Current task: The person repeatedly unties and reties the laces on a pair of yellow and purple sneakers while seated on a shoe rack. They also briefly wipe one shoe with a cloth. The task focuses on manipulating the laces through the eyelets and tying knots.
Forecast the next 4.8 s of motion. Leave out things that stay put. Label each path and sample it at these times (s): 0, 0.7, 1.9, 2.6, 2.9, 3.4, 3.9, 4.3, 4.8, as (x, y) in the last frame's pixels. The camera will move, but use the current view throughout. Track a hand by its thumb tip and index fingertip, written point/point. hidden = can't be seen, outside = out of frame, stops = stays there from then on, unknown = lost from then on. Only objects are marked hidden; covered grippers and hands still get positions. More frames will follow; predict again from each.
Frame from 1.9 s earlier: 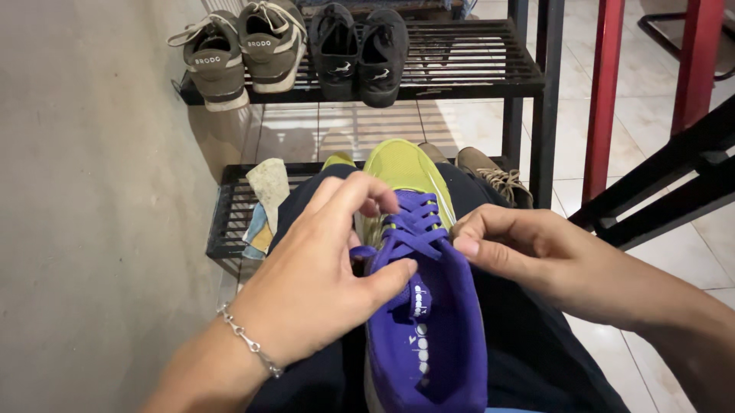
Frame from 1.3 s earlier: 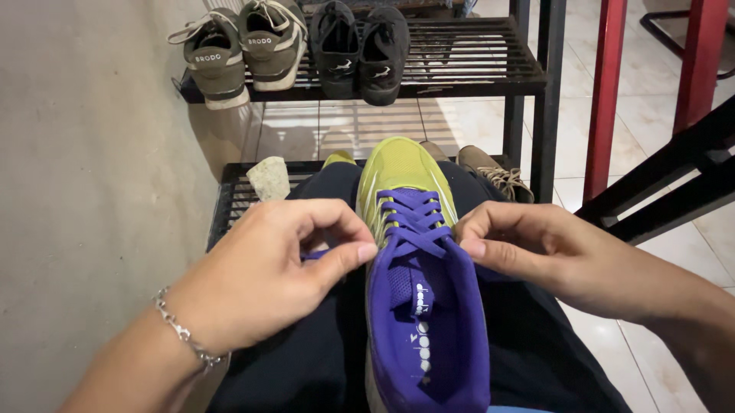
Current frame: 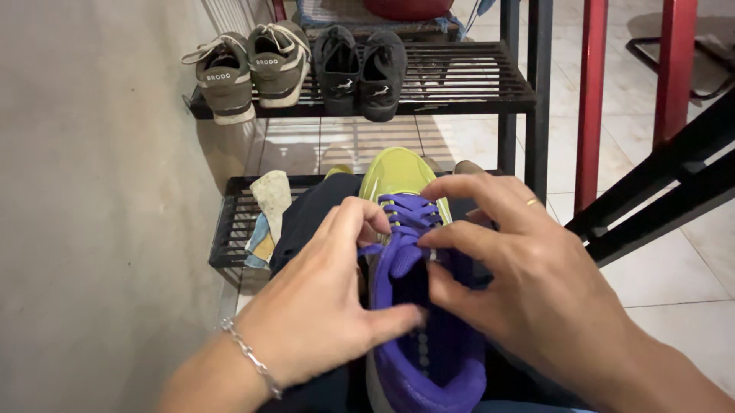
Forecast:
yellow and purple sneaker, laced: (416, 273) (419, 272) (413, 248) stops
threaded purple shoelace: (408, 226) (408, 226) (403, 209) (411, 166) (405, 148) (398, 155) (408, 152) (413, 150) (412, 182)
left hand: (413, 303)/(384, 225) (411, 250)/(397, 234) (361, 143)/(385, 115) (419, 184)/(425, 186) (414, 142)/(404, 163) (408, 140)/(386, 160) (405, 150)/(389, 158) (400, 157)/(396, 161) (352, 167)/(342, 202)
right hand: (435, 276)/(429, 243) (445, 263)/(440, 225) (439, 169)/(416, 165) (442, 102)/(423, 114) (445, 122)/(465, 91) (382, 221)/(378, 167) (394, 220)/(410, 143) (405, 215)/(438, 119) (545, 123)/(565, 171)

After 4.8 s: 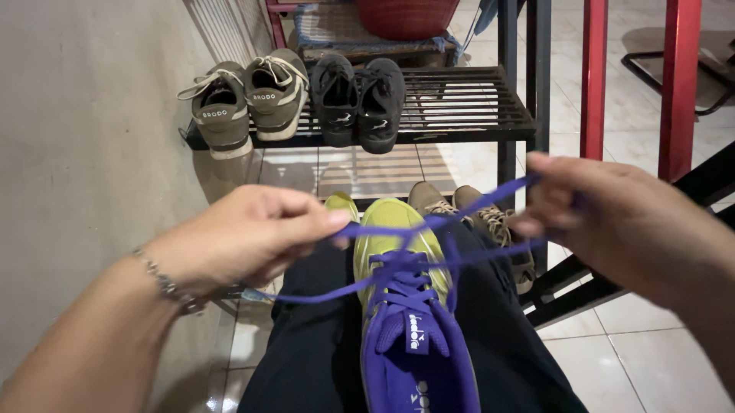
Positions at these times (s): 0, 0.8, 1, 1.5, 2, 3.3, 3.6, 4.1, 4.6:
threaded purple shoelace: (408, 239) (411, 287) (412, 286) (412, 292) (414, 295) (406, 256) (403, 252) (415, 258) (415, 259)
left hand: (345, 213)/(335, 247) (387, 282)/(372, 268) (393, 277)/(372, 275) (381, 283)/(355, 293) (391, 304)/(372, 309) (391, 267)/(403, 239) (397, 263)/(404, 233) (404, 266)/(392, 225) (415, 269)/(411, 265)
right hand: (547, 158)/(568, 210) (443, 293)/(450, 310) (447, 287)/(461, 306) (466, 285)/(470, 302) (465, 291)/(472, 308) (429, 263)/(399, 253) (420, 254)/(413, 251) (420, 259)/(400, 250) (430, 249)/(441, 227)

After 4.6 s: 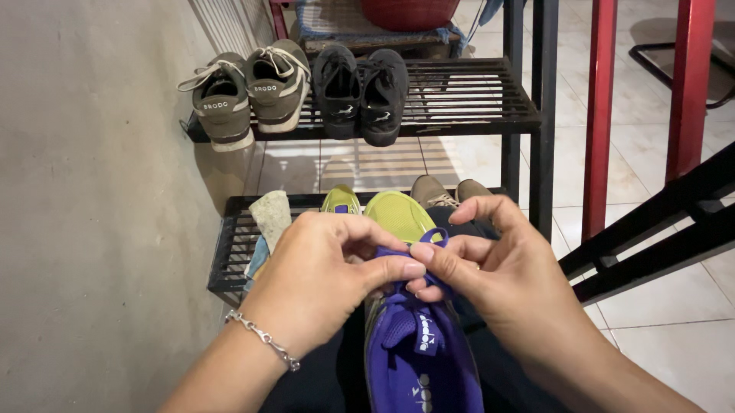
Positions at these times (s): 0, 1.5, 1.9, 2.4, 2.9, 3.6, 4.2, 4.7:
threaded purple shoelace: (418, 255) (404, 267) (413, 265) (413, 293) (412, 288) (409, 289) (407, 292) (409, 295)
left hand: (418, 265)/(414, 261) (398, 247)/(402, 263) (396, 247)/(403, 269) (374, 296)/(366, 297) (355, 277)/(353, 283) (328, 267)/(343, 244) (299, 278)/(309, 289) (313, 293)/(316, 304)
right hand: (433, 245)/(445, 224) (408, 285)/(416, 269) (441, 268)/(436, 269) (471, 294)/(462, 285) (485, 276)/(472, 272) (475, 276)/(469, 276) (506, 266)/(499, 288) (511, 272)/(520, 298)

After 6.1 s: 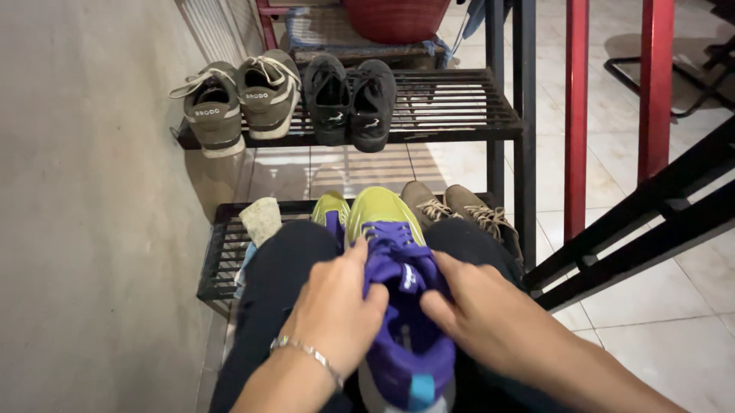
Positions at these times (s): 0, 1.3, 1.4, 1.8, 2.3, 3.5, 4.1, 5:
yellow and purple sneaker, laced: (399, 293) (372, 202) (371, 203) (368, 215) (387, 199) stops
yellow and purple sneaker, unlaced: (331, 216) (331, 216) (331, 216) (331, 216) (331, 216) (337, 210) (334, 197) (337, 204)
cream and blue cloth: (260, 225) (260, 225) (260, 225) (260, 225) (260, 225) (260, 225) (271, 208) (272, 209)
loose purple shoelace: (296, 224) (296, 224) (296, 224) (296, 224) (312, 215) (324, 219) (309, 231) (309, 231)
left hand: (376, 286)/(364, 242) (367, 233)/(360, 202) (372, 241)/(361, 206) (371, 238)/(365, 233) (324, 254)/(311, 224) (329, 224)/(329, 233) (284, 239)/(255, 239) (279, 239)/(257, 243)
right hand: (421, 299)/(429, 268) (401, 221)/(388, 201) (398, 226)/(388, 204) (391, 253)/(399, 218) (360, 247)/(378, 214) (359, 243)/(365, 205) (343, 238)/(335, 204) (353, 243)/(357, 211)

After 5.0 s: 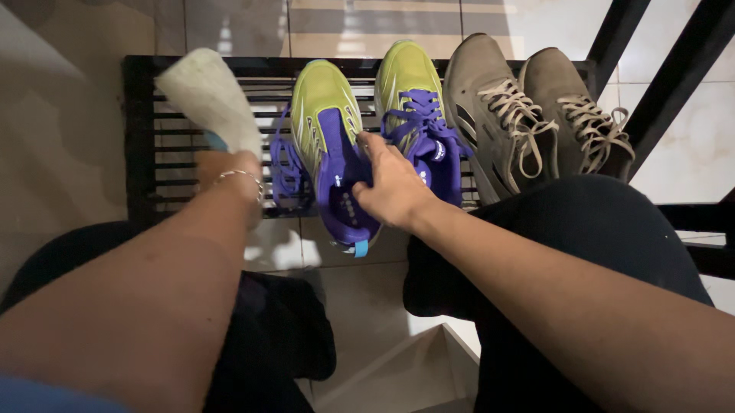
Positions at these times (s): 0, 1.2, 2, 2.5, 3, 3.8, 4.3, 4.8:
yellow and purple sneaker, unlaced: (333, 151) (352, 162) (321, 298) (251, 219) outside outside (428, 269) (280, 218)
cream and blue cloth: (218, 115) (575, 219) hidden hidden hidden hidden hidden hidden
left hand: (240, 158)/(207, 159) (321, 189)/(332, 173) (307, 319)/(290, 259) (244, 275)/(223, 225) outside/(403, 347) outside (276, 287)/(292, 219) (251, 261)/(259, 223)
right hand: (356, 189)/(364, 131) (500, 99)/(465, 105) outside/(466, 354) unknown

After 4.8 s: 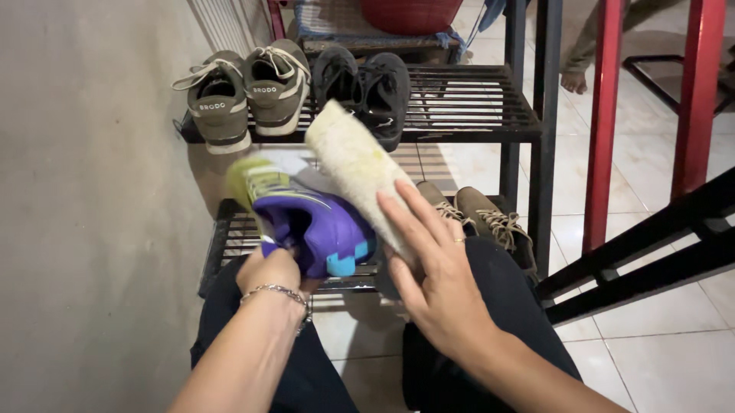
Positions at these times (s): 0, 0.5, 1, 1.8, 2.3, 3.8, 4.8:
yellow and purple sneaker, unlaced: (304, 216) (349, 215) (355, 212) (353, 220) (328, 238) (351, 220) (355, 215)
cream and blue cloth: (362, 178) (419, 144) (420, 149) (371, 173) (375, 225) (270, 218) (279, 203)
loose purple shoelace: hidden hidden hidden hidden (289, 223) (289, 223) (336, 218)
left hand: (288, 243)/(293, 227) (367, 203)/(375, 186) (365, 212)/(373, 204) (320, 238)/(322, 219) (310, 246)/(311, 235) (286, 222)/(277, 211) (328, 210)/(324, 205)
right hand: (397, 263)/(384, 199) (401, 217)/(443, 154) (410, 236)/(442, 170) (398, 217)/(385, 183) (379, 218)/(382, 203) (344, 240)/(342, 224) (352, 220)/(352, 221)

